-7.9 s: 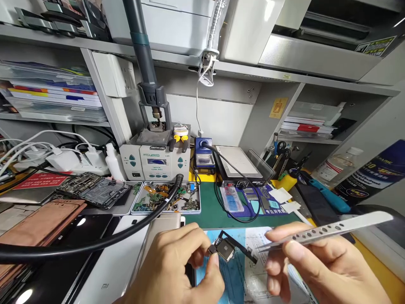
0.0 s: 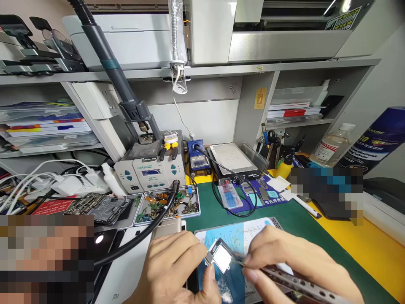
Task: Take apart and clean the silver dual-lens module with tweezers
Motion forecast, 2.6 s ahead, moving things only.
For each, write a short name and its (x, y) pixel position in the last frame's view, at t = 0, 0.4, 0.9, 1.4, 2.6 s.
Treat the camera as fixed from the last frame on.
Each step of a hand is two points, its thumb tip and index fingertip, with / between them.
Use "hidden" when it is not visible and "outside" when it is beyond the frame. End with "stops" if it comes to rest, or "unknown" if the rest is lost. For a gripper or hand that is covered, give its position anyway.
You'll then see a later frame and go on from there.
silver perforated tweezers: (294, 283) (303, 254) (304, 257) (292, 249) (289, 251)
silver dual-lens module with black flex cable: (222, 258) (225, 266) (226, 272) stops
left hand: (203, 260)/(210, 262) (205, 268)/(208, 280) (206, 270)/(211, 281) (205, 268)/(210, 286) (207, 275)/(208, 287)
right hand: (252, 262)/(249, 271) (246, 262)/(256, 273) (250, 269)/(261, 277) (249, 273)/(261, 271) (244, 285)/(254, 275)

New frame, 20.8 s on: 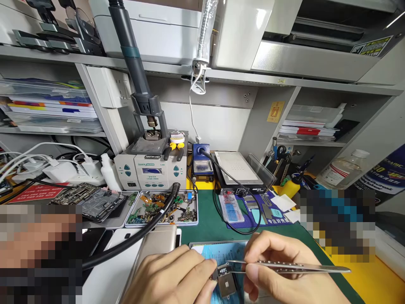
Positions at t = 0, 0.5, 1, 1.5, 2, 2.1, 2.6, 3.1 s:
silver perforated tweezers: (289, 268) (286, 265) (281, 261) (285, 265) (285, 266) (286, 268) (286, 271) (285, 273)
silver dual-lens module with black flex cable: hidden (226, 283) (227, 285) (226, 284) (226, 285) (227, 287) (227, 289) (228, 292)
right hand: (243, 264)/(252, 272) (242, 275)/(252, 272) (242, 266)/(252, 270) (241, 275)/(252, 273) (240, 279)/(251, 275) (240, 282)/(252, 276) (240, 268)/(251, 280) (238, 280)/(251, 283)

